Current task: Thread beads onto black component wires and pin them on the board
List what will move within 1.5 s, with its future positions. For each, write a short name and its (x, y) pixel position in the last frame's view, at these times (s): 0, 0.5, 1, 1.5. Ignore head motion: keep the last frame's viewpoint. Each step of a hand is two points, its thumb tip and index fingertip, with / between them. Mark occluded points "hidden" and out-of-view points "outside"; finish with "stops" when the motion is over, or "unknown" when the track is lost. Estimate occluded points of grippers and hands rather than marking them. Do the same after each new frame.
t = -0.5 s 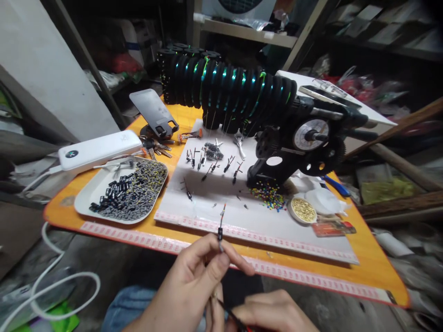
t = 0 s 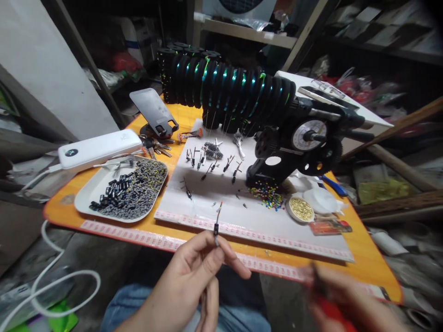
red-handled scissors: hidden (384, 284) (396, 274) (396, 274)
black component wire with orange tip: (216, 229) (226, 235) hidden hidden
left hand: (224, 244)/(233, 263) (232, 257)/(235, 275) (231, 252)/(238, 262) (212, 251)/(227, 244)

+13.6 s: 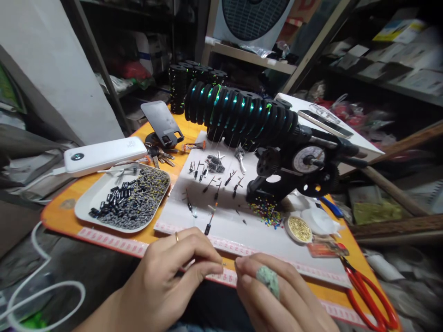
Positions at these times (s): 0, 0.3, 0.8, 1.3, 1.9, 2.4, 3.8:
black component wire with orange tip: (208, 228) (209, 220) (216, 225) (215, 225) (213, 227) (210, 223) (212, 223)
left hand: (210, 257)/(217, 274) (214, 247)/(222, 261) (224, 249)/(236, 258) (228, 258)/(239, 263) (220, 253)/(218, 262) (216, 255)/(224, 258) (206, 256)/(210, 261)

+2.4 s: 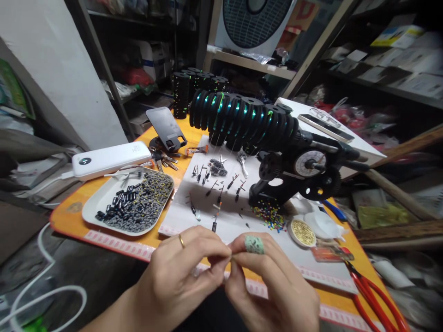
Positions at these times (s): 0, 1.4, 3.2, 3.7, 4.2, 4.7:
black component wire with orange tip: (214, 226) (216, 227) (227, 236) (220, 229) (218, 230) (221, 235)
left hand: (220, 258)/(229, 261) (211, 259)/(215, 264) (229, 277)/(223, 277) (224, 283)/(228, 292) (220, 289)/(220, 298) (227, 274)/(233, 283)
right hand: (239, 263)/(232, 272) (237, 258)/(234, 261) unknown

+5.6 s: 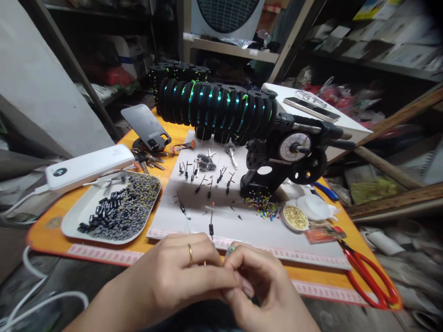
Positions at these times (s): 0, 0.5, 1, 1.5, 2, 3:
black component wire with orange tip: (211, 230) (213, 230) (216, 231) (208, 222) (210, 224) (221, 216)
left hand: (225, 287)/(242, 284) (230, 289)/(246, 292) (224, 275)/(227, 278) (217, 265)/(216, 274) (210, 268)/(220, 273) (209, 257)/(222, 263)
right hand: (222, 291)/(228, 289) (227, 267)/(229, 284) (221, 272)/(234, 282) (231, 270)/(224, 258) unknown

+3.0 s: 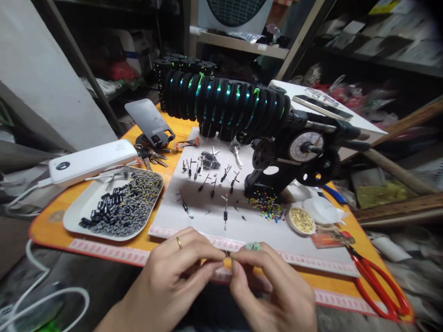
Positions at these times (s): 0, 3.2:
black component wire with orange tip: (226, 216) (239, 217)
left hand: (212, 258)/(226, 265) (208, 234)/(214, 242)

